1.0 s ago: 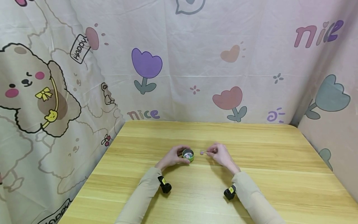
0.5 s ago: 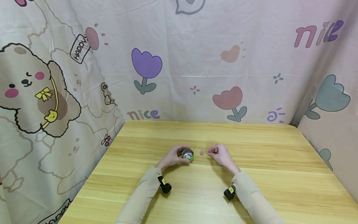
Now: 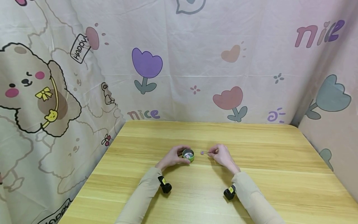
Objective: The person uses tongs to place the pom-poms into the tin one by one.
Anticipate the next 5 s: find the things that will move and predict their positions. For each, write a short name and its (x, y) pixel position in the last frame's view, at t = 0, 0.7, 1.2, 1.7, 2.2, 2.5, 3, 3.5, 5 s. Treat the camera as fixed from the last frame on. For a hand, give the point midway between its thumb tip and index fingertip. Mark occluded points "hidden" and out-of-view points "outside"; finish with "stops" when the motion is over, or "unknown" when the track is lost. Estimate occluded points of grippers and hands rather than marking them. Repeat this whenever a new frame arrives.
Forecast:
small metal tongs: (210, 152) (210, 153) (210, 153) (209, 152) (206, 151) (204, 151) (201, 151) (199, 152) (214, 153)
small purple pom-pom: (202, 153) (202, 153) (202, 153) (201, 151) (198, 151) (196, 150) (193, 151) (191, 152) hidden
right hand: (206, 155) (206, 155) (207, 155) (206, 154) (202, 154) (201, 154) (197, 154) (195, 154) (212, 156)

